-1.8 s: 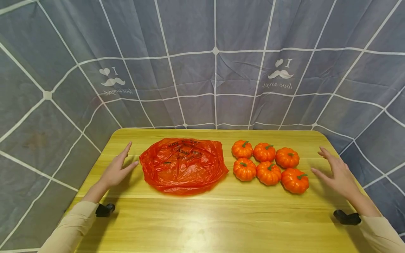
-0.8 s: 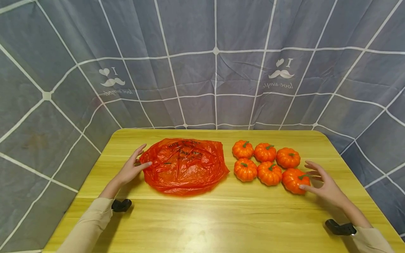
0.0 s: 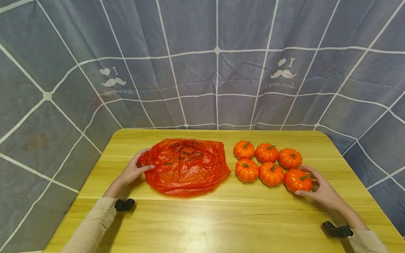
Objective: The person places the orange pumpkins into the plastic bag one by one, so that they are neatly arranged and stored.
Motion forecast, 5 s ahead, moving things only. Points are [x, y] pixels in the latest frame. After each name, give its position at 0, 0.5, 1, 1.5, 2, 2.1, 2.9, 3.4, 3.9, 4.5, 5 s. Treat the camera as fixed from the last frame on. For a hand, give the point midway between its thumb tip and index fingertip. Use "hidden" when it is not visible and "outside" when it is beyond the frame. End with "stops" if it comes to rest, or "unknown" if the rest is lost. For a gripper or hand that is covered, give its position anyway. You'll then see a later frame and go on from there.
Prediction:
small orange pumpkin: [298, 181] [298, 181] [301, 178] [303, 173] [292, 167] [289, 166] [246, 163] [225, 166] [206, 168] [190, 162] [180, 154]
right hand: [298, 180] [296, 181] [300, 177] [301, 172] [290, 167] [286, 167] [243, 163] [221, 166] [200, 167] [184, 163] [175, 154]

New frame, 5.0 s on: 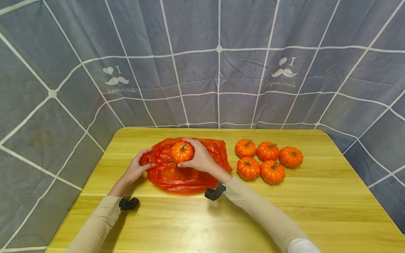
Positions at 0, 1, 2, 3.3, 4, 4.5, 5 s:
small orange pumpkin: [182, 152] [169, 149] [165, 152] stops
right hand: [177, 152] [165, 150] [163, 153] [169, 144] [187, 144] [212, 147] [246, 149]

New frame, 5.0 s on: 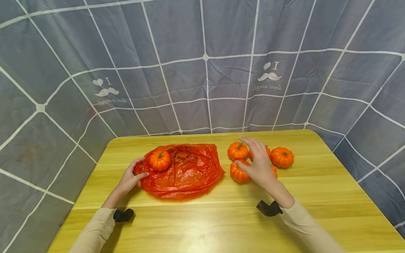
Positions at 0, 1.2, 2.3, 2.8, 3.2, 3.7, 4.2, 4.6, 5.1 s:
small orange pumpkin: [282, 157] [282, 157] [282, 156] [283, 157] [284, 153] [279, 148] [262, 146] [242, 146] [218, 150]
right hand: [236, 151] [284, 153] [282, 155] [282, 155] [284, 152] [277, 147] [259, 146] [240, 146] [214, 150]

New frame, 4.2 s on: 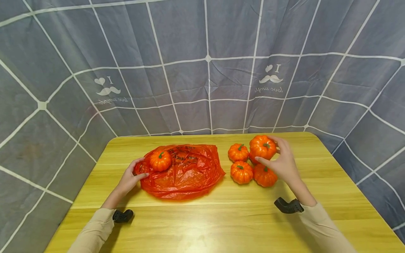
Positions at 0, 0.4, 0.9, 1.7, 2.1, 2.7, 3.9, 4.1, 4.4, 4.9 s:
small orange pumpkin: [263, 148] [243, 147] [219, 151] [199, 151] [190, 150] [182, 153] [180, 158] stops
right hand: [260, 148] [241, 147] [215, 151] [195, 150] [186, 150] [179, 154] [176, 158] [176, 158] [177, 158] [184, 157]

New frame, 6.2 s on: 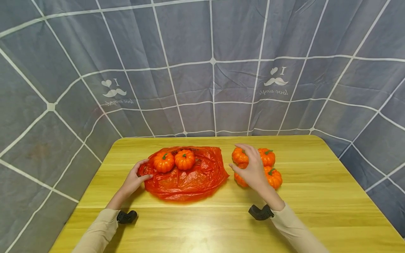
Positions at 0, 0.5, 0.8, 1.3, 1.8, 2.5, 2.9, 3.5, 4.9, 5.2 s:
small orange pumpkin: [273, 178] [273, 178] [273, 178] [273, 178] [273, 178] [269, 178] [269, 178] [272, 176] [238, 160] [225, 158]
right hand: [231, 155] [254, 158] [262, 161] [269, 164] [270, 170] [267, 176] [267, 176] [270, 175] [236, 160] [222, 157]

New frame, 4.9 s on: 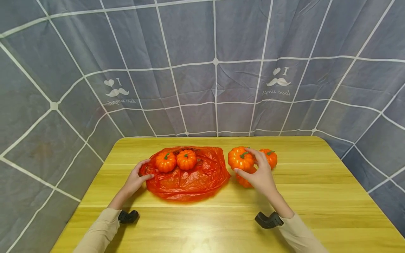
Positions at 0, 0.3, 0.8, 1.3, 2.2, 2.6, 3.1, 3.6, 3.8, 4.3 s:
small orange pumpkin: [241, 160] [228, 158] [213, 155] [206, 154] [206, 158] stops
right hand: [238, 160] [224, 157] [209, 154] [202, 153] [203, 157] [203, 158] [203, 157] [210, 154] [214, 154] [228, 156]

